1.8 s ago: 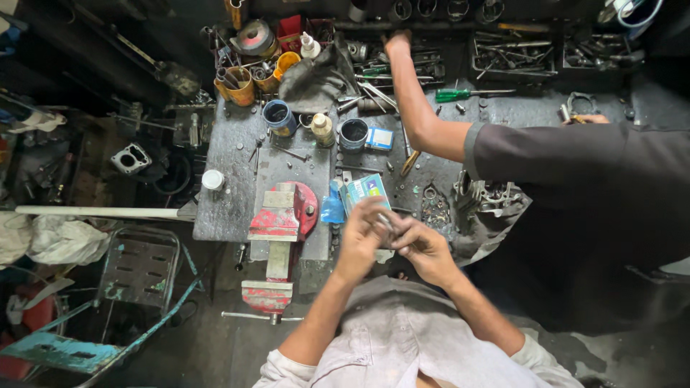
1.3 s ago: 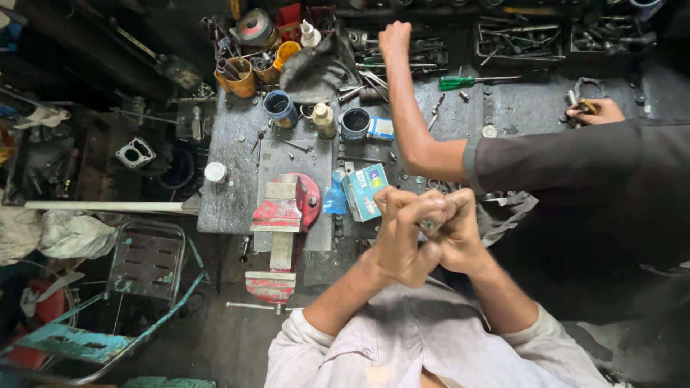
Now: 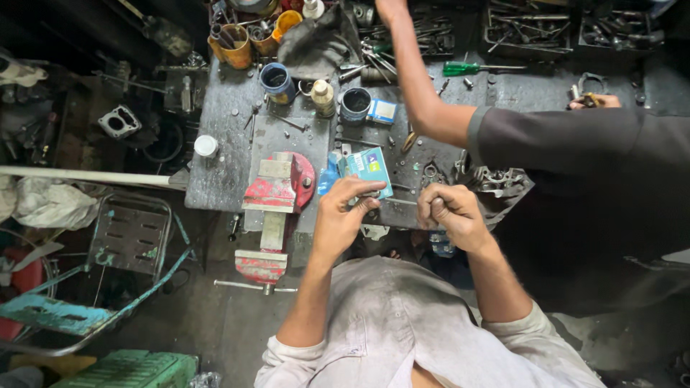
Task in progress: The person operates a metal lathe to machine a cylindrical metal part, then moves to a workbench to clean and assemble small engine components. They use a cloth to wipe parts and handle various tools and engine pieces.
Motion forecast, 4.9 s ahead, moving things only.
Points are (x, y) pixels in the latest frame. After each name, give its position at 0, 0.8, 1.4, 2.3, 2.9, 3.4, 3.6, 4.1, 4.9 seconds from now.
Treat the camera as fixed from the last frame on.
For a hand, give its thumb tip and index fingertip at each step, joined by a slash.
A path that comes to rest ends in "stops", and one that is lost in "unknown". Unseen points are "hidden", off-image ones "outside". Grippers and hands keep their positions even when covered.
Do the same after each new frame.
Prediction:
small metal sleeve (valve guide): (367, 202) (381, 214) (369, 185) (404, 173) (419, 222) (395, 261) (386, 260) (381, 256) (442, 228)
thin metal rod: (403, 202) (396, 215) (389, 198) (416, 187) (410, 194) (406, 198) hidden hidden hidden
dirty grey cloth: (498, 209) (498, 209) (498, 209) (498, 209) (498, 209) (498, 209) (498, 209) (498, 209) (475, 219)
left hand: (379, 204)/(381, 185) (389, 225)/(387, 209) (365, 194)/(367, 178) (399, 177)/(410, 169) (433, 232)/(433, 208) (413, 276)/(414, 256) (407, 271)/(405, 253) (402, 263)/(399, 244) (441, 237)/(449, 219)
right hand: (431, 201)/(427, 215) (409, 214)/(409, 227) (403, 213)/(401, 218) (424, 198)/(435, 184) (416, 208)/(442, 195) (407, 202)/(401, 197) (437, 174)/(437, 166) (463, 125)/(473, 107) (487, 204)/(506, 187)

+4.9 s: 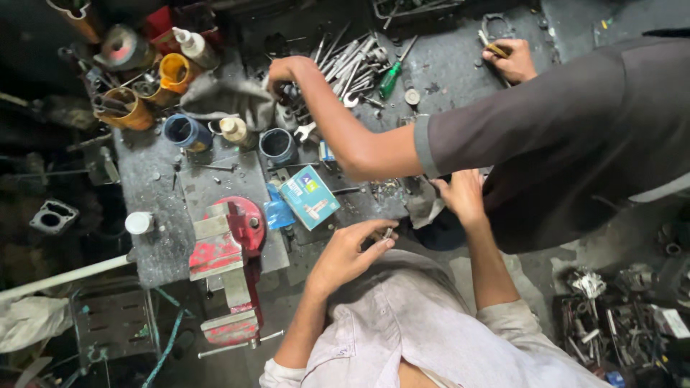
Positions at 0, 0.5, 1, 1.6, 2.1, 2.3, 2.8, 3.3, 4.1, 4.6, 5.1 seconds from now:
small metal sleeve (valve guide): (388, 234) (394, 234) (354, 216) (311, 185) hidden hidden hidden hidden hidden (314, 168) (315, 164)
thin metal rod: hidden hidden hidden hidden hidden hidden hidden hidden hidden (383, 101) (402, 93)
dirty grey cloth: (425, 202) (450, 178) (487, 96) stops
metal engine cylinder head: (423, 177) (423, 177) (423, 177) (423, 177) (423, 177) (423, 177) (423, 177) (403, 107) (413, 122) (412, 134) (412, 134)
left hand: (389, 243)/(392, 222) (397, 239)/(402, 221) (358, 225)/(358, 209) (315, 188)/(312, 175) (323, 193)/(319, 182) (323, 191)/(322, 180) (325, 189)/(324, 177) (322, 176)/(323, 168) (316, 167)/(313, 160) stops
right hand: (436, 177)/(448, 154) (471, 155)/(481, 146) (442, 125)/(451, 110) (397, 146)/(404, 139) (258, 77)/(264, 77) (244, 31)/(248, 30) (279, 72)/(288, 73) (422, 141)/(422, 121) (403, 144)/(408, 109) (391, 106)/(387, 98) (405, 97)/(408, 88)

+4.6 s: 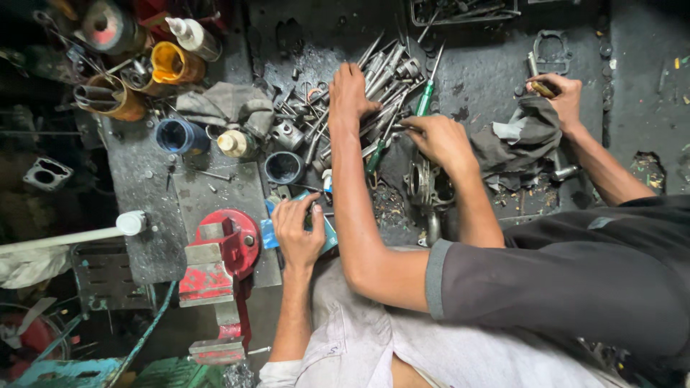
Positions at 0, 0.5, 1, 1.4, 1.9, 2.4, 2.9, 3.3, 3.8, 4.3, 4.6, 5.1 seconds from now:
small metal sleeve (valve guide): (314, 208) (315, 204) (312, 206) (282, 206) (282, 238) (275, 256) (268, 275) (261, 292) (250, 275) (241, 261) (236, 254) (216, 284)
thin metal rod: (401, 127) (424, 119) (396, 141) (439, 129) (375, 154) (306, 182) (230, 213) (277, 203) hidden hidden hidden hidden
teal cardboard box: (321, 226) (321, 226) (321, 226) (321, 226) (321, 226) (321, 226) (321, 226) (321, 226) (311, 223) (300, 236) stops
left hand: (316, 206)/(315, 196) (315, 207)/(314, 196) (314, 209)/(313, 198) (278, 211)/(281, 192) (281, 238)/(284, 232) (281, 310)/(281, 300) (201, 238)/(199, 231) (262, 285)/(263, 275) (267, 207)/(267, 200) (267, 213)/(265, 207) (263, 234)/(255, 230) (216, 290)/(222, 285)
right hand: (409, 135)/(406, 123) (426, 125)/(432, 114) (401, 144)/(402, 134) (460, 120)/(445, 124) (407, 77)/(382, 46) (285, 300)/(275, 297) (235, 223)/(234, 210) (278, 203)/(269, 194) (297, 209)/(286, 202) (274, 215)/(263, 198) (252, 193)/(247, 188) (244, 195)/(232, 188)

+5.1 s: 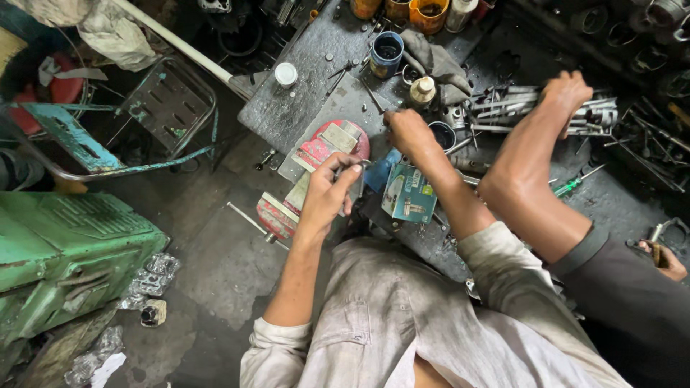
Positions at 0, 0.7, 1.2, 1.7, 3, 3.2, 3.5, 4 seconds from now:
small metal sleeve (valve guide): (359, 164) (355, 201) (353, 225) (350, 260) outside outside outside outside
left hand: (357, 168)/(359, 169) (367, 192)/(367, 177) (360, 228)/(366, 217) (355, 262)/(351, 242) outside outside outside outside
right hand: (389, 132)/(387, 119) (374, 130)/(375, 123) (377, 123)/(381, 117) (358, 269)/(348, 258) outside outside outside outside

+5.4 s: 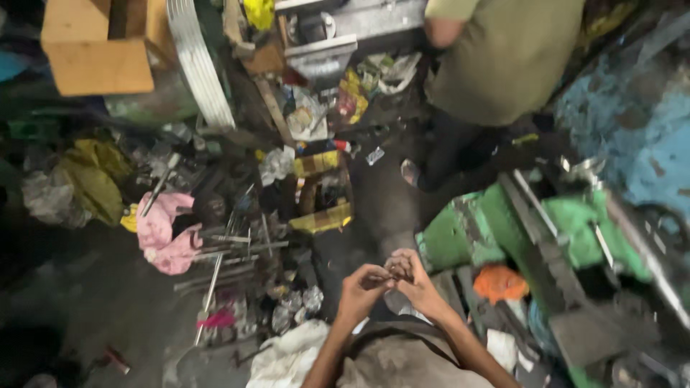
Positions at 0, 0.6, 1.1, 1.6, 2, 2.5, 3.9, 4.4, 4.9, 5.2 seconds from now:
small metal sleeve (valve guide): (390, 279) hidden hidden (383, 30) hidden hidden hidden hidden hidden hidden
metal tap wrench: hidden hidden outside outside hidden hidden outside outside outside (466, 55)
left hand: (390, 288)/(387, 278) (351, 94)/(347, 85) (325, 39)/(319, 30) (324, 62)/(320, 56) (333, 21)/(332, 14) outside outside outside outside outside
right hand: (397, 288)/(394, 259) (412, 133)/(407, 130) (377, 34)/(375, 33) (378, 35)/(376, 25) (387, 15)/(380, 6) (428, 48)/(420, 52) (436, 12)/(441, 8) (434, 11)/(438, 8) (421, 130)/(418, 132) (425, 177)/(423, 178)

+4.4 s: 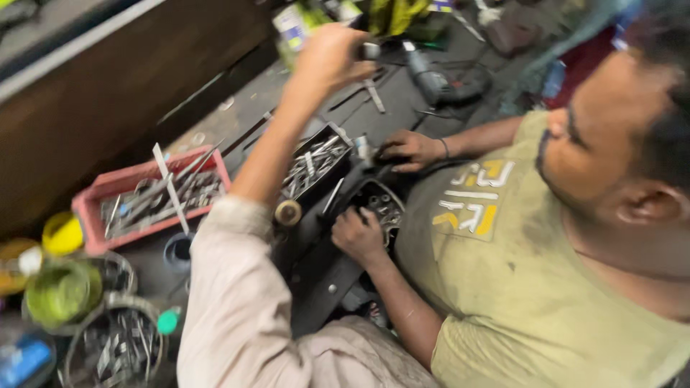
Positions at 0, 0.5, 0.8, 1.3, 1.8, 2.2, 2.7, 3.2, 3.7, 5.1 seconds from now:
metal tap wrench: (367, 73) (421, 235) (446, 308) outside outside outside outside outside outside outside
left hand: (372, 70)/(364, 39) (529, 232)/(535, 199) outside outside outside outside outside outside outside outside
right hand: (349, 220)/(353, 214) (403, 353)/(399, 352) outside outside outside outside outside outside outside outside

